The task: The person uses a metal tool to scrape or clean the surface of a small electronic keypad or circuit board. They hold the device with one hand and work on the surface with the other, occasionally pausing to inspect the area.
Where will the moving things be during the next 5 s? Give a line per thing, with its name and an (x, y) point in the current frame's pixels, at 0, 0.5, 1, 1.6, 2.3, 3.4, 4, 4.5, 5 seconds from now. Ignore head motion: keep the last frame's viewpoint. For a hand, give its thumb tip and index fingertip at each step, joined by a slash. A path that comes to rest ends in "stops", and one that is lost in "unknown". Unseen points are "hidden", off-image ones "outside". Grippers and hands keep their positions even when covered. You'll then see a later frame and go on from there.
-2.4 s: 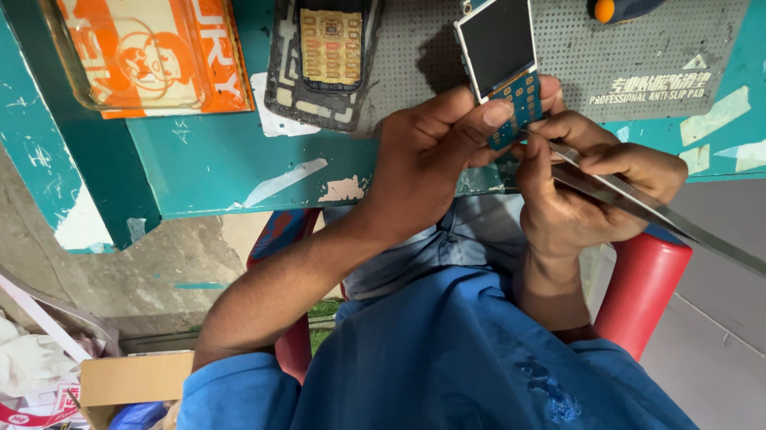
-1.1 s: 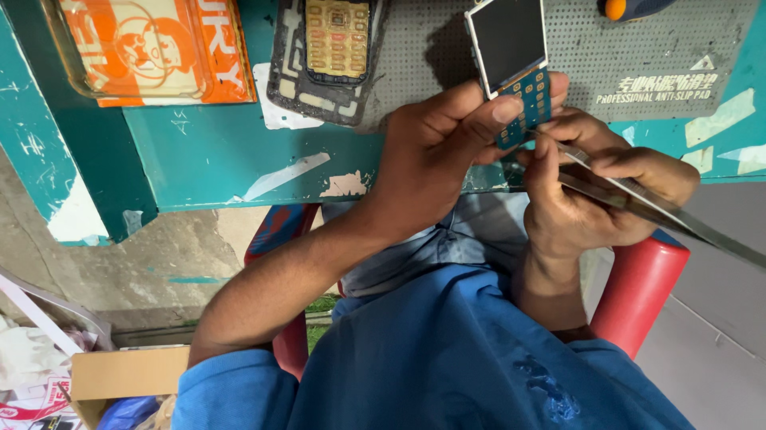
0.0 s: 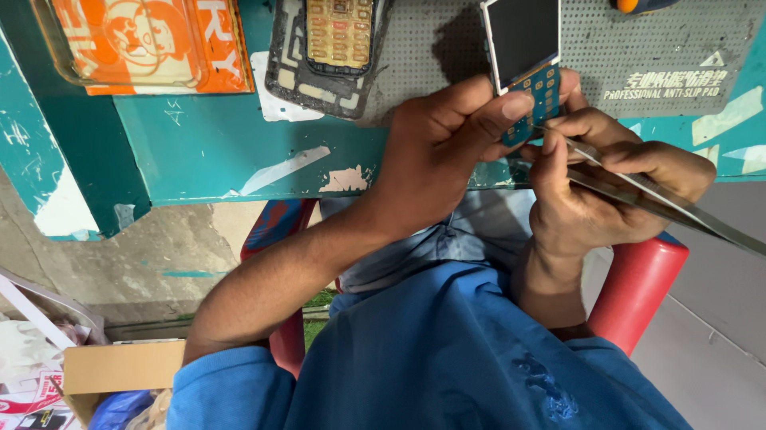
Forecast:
left hand: (515, 113)/(536, 106) (515, 111)/(536, 104) (515, 109)/(537, 99) (515, 109)/(533, 102) (516, 109)/(534, 102) (517, 107)/(539, 94) (515, 103)/(541, 90) (517, 104)/(538, 94) (514, 103)/(536, 97)

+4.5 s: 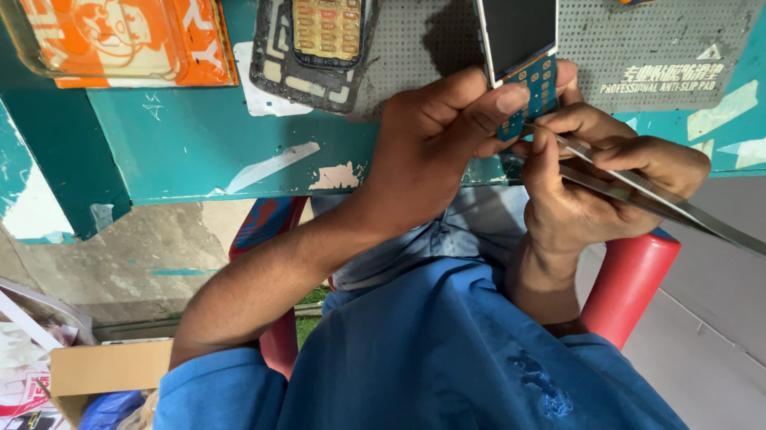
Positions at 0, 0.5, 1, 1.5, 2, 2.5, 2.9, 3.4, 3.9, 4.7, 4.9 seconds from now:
left hand: (513, 104)/(533, 94) (509, 103)/(531, 97) (510, 103)/(533, 90) (509, 107)/(529, 103) (509, 105)/(530, 98) (513, 104)/(529, 99) (511, 102)/(532, 91) (513, 104)/(535, 94) (515, 105)/(533, 104) (516, 103)/(530, 111) (513, 102)/(532, 102)

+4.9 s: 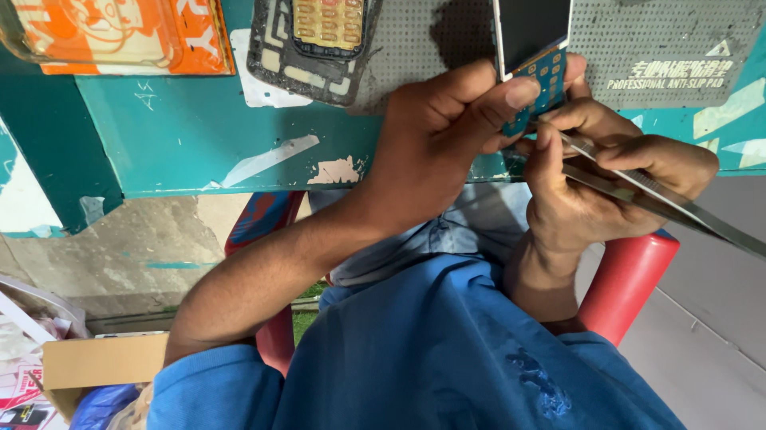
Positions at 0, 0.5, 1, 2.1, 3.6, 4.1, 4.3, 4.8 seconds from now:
blue phone circuit board with screen: (533, 49) (532, 50) (529, 52) (531, 49) (529, 48) (529, 46) (527, 48) (523, 22)
long metal tweezers: (651, 191) (650, 188) (650, 187) (651, 186) (648, 189) (655, 193) (666, 196) (687, 190)
left hand: (520, 98)/(538, 99) (518, 98)/(539, 92) (517, 100)/(540, 90) (518, 97)/(541, 88) (514, 97)/(540, 84) (519, 90)/(542, 85) (514, 92)/(541, 88) (511, 84)/(545, 67)

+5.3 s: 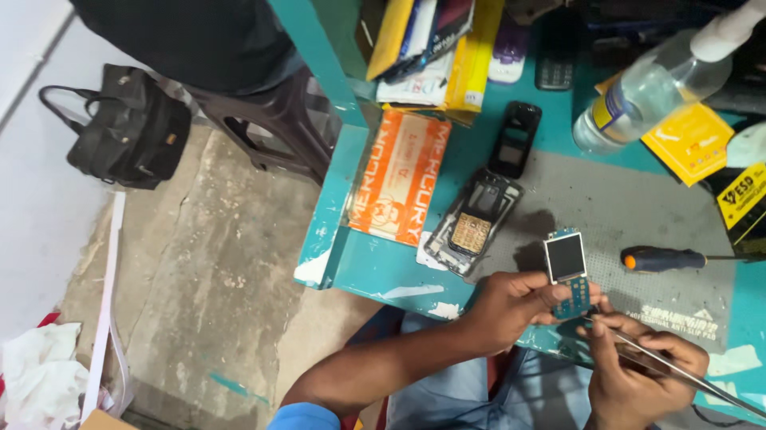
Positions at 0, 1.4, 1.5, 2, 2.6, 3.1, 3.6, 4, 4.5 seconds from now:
blue phone circuit board with screen: (567, 272) (566, 275) (552, 263) (560, 299) (591, 322) (576, 323) stops
long metal tweezers: (673, 370) (692, 361) (703, 357) (700, 396) (673, 420) outside outside outside outside
left hand: (563, 289)/(585, 287) (577, 312)/(589, 266) (563, 292)/(577, 245) (583, 330)/(593, 290) (597, 353)/(602, 312) (587, 350)/(592, 306) stops
right hand: (599, 324)/(642, 345) (627, 330)/(666, 345) (622, 315)/(668, 324) (637, 346)/(691, 369) (647, 395)/(687, 414) (618, 387)/outside (611, 376)/(656, 412) (611, 374)/(653, 408) (608, 375)/(647, 407)

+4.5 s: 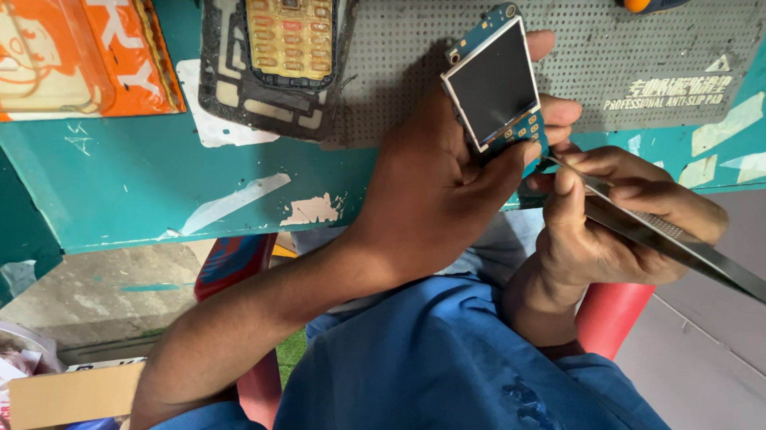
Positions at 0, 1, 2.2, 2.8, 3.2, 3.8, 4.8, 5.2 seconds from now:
long metal tweezers: (661, 234) (660, 225) (651, 218) (651, 220) (651, 217) (648, 214) stops
left hand: (530, 142)/(533, 40) (530, 145)/(533, 46) (531, 133)/(536, 40) (527, 137)/(535, 53) (530, 136)/(524, 60) (532, 136)/(523, 65) (522, 138)/(537, 96) (522, 138)/(531, 94)
right hand: (572, 162)/(638, 189) (574, 159)/(641, 187) (570, 154)/(635, 182) (568, 154)/(632, 181) (570, 155)/(636, 179) (570, 149)/(636, 180) (567, 147)/(628, 176) (562, 153)/(625, 176)

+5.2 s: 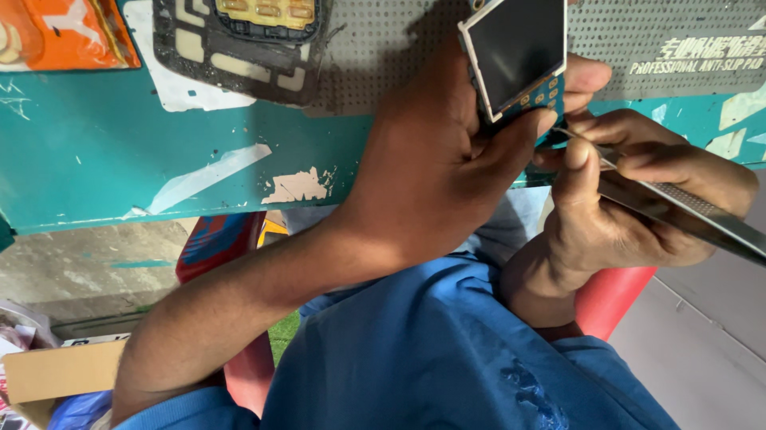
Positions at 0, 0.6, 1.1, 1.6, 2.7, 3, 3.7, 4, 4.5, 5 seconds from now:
blue phone circuit board with screen: (521, 61) (517, 58) (514, 57) (513, 58) (509, 60) stops
long metal tweezers: (670, 199) (669, 196) (667, 194) (666, 193) (659, 192) stops
right hand: (581, 131)/(652, 156) (581, 129)/(651, 154) (580, 128)/(650, 153) (581, 125)/(648, 153) (572, 129)/(631, 151) (572, 129)/(633, 148) (570, 128)/(637, 140) stops

